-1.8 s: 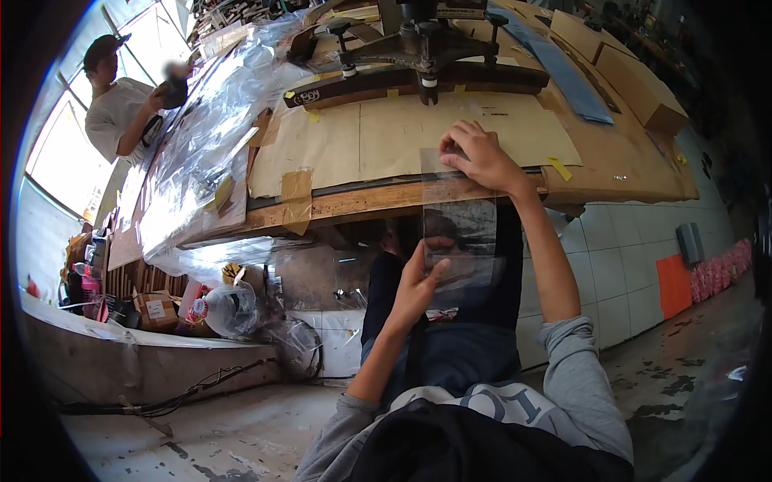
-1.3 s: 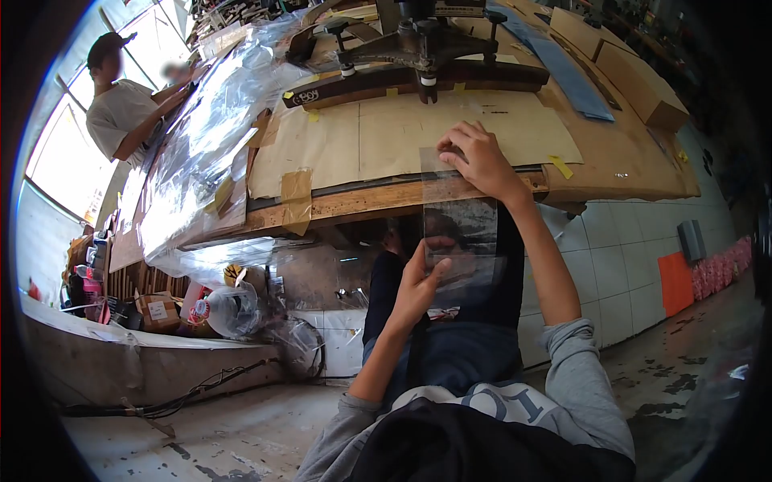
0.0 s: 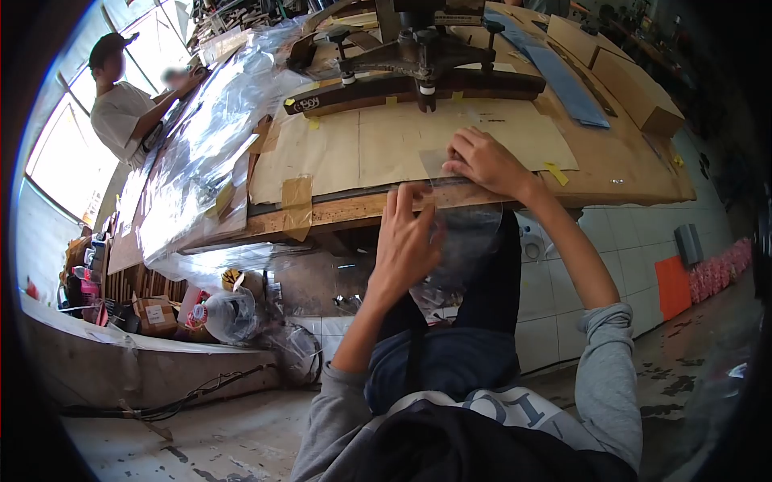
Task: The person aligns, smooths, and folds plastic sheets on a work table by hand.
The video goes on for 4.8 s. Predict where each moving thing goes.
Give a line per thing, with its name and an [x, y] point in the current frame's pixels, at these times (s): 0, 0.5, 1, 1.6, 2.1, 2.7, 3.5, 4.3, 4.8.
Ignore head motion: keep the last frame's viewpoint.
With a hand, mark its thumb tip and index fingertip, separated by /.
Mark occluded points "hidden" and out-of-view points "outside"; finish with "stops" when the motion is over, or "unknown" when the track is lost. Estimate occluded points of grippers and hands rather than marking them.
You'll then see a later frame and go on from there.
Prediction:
clear plastic sheet: [458, 223] [456, 227] [491, 247] [467, 282] [471, 215] [455, 231] [444, 216] [437, 218] [439, 212]
left hand: [436, 236]/[433, 223] [432, 229]/[428, 211] [450, 284]/[440, 274] [442, 330]/[439, 321] [446, 229]/[439, 209] [425, 211]/[416, 188] [431, 153]/[409, 143] [425, 149]/[406, 128] [423, 137]/[404, 117]
right hand: [451, 163]/[455, 153] [458, 195]/[452, 185] [510, 345]/[486, 329] [454, 214]/[462, 223] [433, 121]/[446, 126] [464, 186]/[470, 178] [425, 135]/[438, 116] [428, 150]/[446, 138] [426, 136]/[442, 124]

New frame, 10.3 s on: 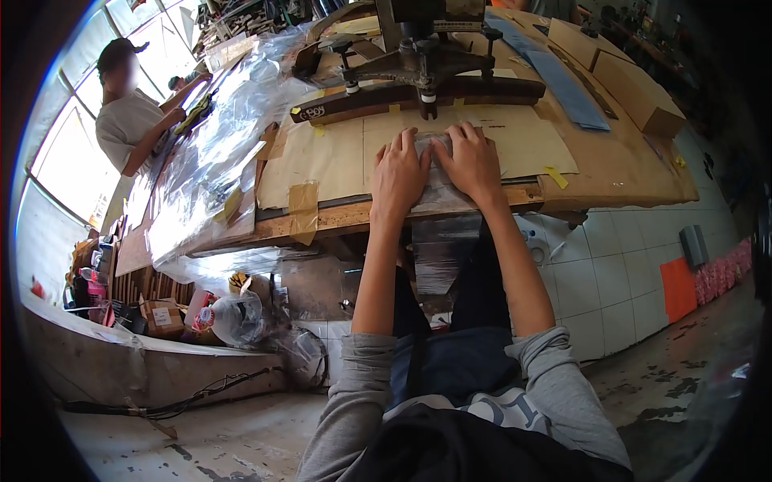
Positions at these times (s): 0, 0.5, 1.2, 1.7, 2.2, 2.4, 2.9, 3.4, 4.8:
right hand: [435, 142]/[451, 136] [435, 142]/[451, 136] [435, 142]/[450, 136] [441, 135]/[455, 137] [458, 118]/[461, 120] [454, 129]/[455, 116] [465, 142]/[455, 134] [454, 128]/[442, 120] [453, 132]/[455, 127]

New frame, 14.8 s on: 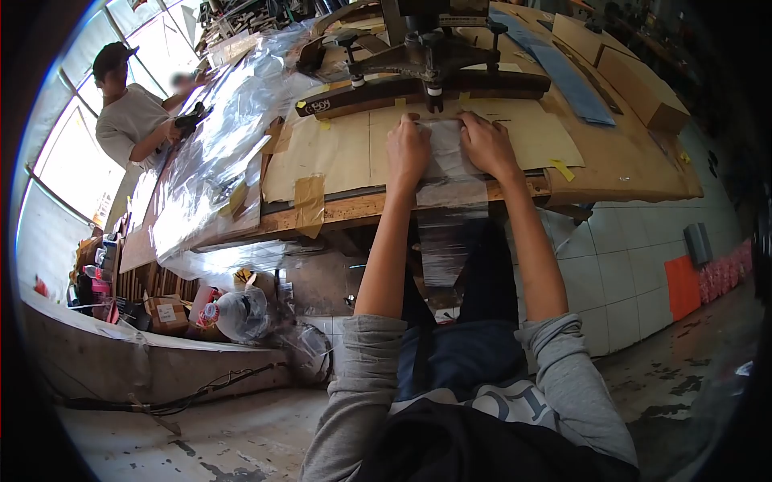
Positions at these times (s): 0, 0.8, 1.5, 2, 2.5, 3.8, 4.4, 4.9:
clear plastic sheet: [452, 200] [449, 198] [448, 241] [468, 319] [469, 321] [474, 284] [484, 258] [489, 253]
left hand: [426, 131]/[415, 118] [419, 130]/[403, 113] [419, 256]/[409, 218] [442, 317]/[438, 279] [448, 324]/[445, 283] [445, 314]/[427, 261] stops
right hand: [465, 128]/[462, 117] [481, 115]/[477, 117] [468, 153]/[474, 139] [445, 184]/[443, 162] [442, 175]/[440, 156] [544, 260]/[502, 287] [519, 253]/[534, 213] [516, 254]/[523, 247]

